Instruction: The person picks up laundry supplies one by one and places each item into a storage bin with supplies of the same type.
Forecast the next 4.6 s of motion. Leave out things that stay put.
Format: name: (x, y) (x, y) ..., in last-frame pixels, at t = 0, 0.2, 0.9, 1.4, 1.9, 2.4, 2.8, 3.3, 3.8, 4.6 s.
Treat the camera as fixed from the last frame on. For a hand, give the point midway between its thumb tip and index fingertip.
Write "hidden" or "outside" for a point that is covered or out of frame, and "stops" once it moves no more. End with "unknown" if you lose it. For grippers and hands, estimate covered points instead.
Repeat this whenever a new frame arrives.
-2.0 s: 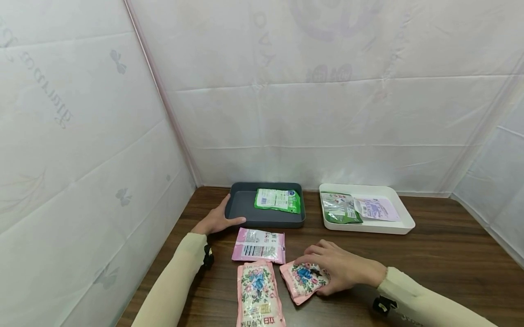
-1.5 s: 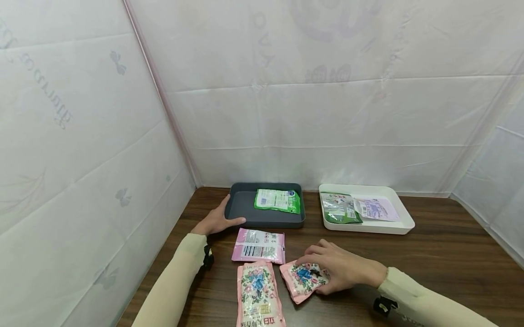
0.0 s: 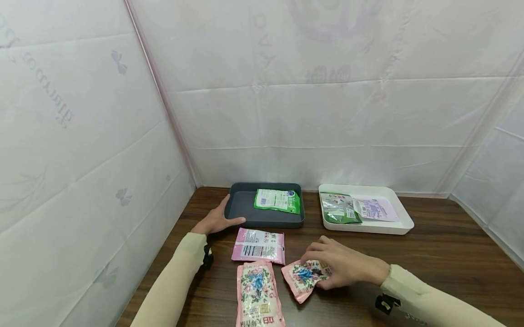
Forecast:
pink floral detergent pouch: (317, 275) (317, 275) (318, 270) (319, 266) (319, 260) (315, 249) (312, 242) (308, 234) (301, 225) hidden
right hand: (302, 276) (303, 275) (307, 273) (311, 271) (313, 267) (310, 256) (306, 250) (301, 241) (294, 232) unknown

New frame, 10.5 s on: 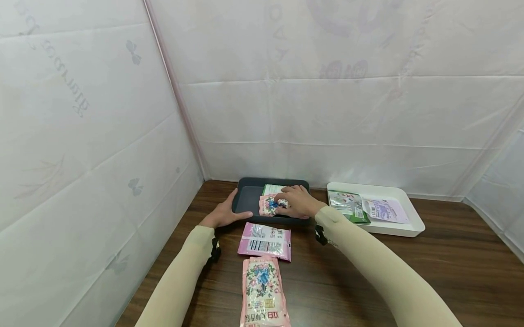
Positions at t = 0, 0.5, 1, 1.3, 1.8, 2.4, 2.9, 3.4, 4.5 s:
right hand: (268, 208) (268, 208) (266, 214) (263, 222) (260, 235) (258, 243) (257, 247) unknown

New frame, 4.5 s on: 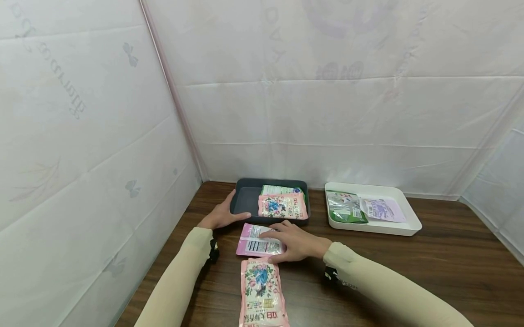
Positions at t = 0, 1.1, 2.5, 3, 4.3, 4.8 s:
magenta pouch with white label: (264, 242) (264, 242) (265, 242) (265, 242) (269, 242) (274, 242)
right hand: (257, 250) (257, 250) (260, 249) (261, 250) (264, 251) (269, 249)

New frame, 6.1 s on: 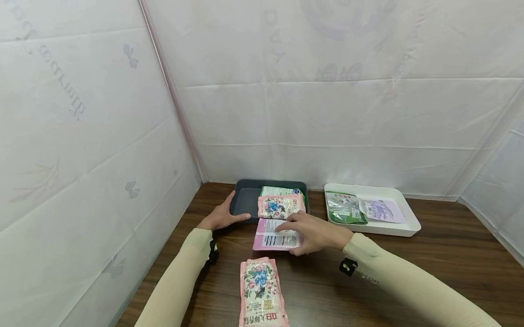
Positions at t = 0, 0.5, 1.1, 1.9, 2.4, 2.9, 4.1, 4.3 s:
magenta pouch with white label: (280, 235) (280, 234) (280, 228) (279, 217) (279, 213) (277, 208) (269, 199) hidden
right hand: (276, 243) (277, 241) (277, 237) (276, 225) (275, 221) (274, 215) (265, 206) unknown

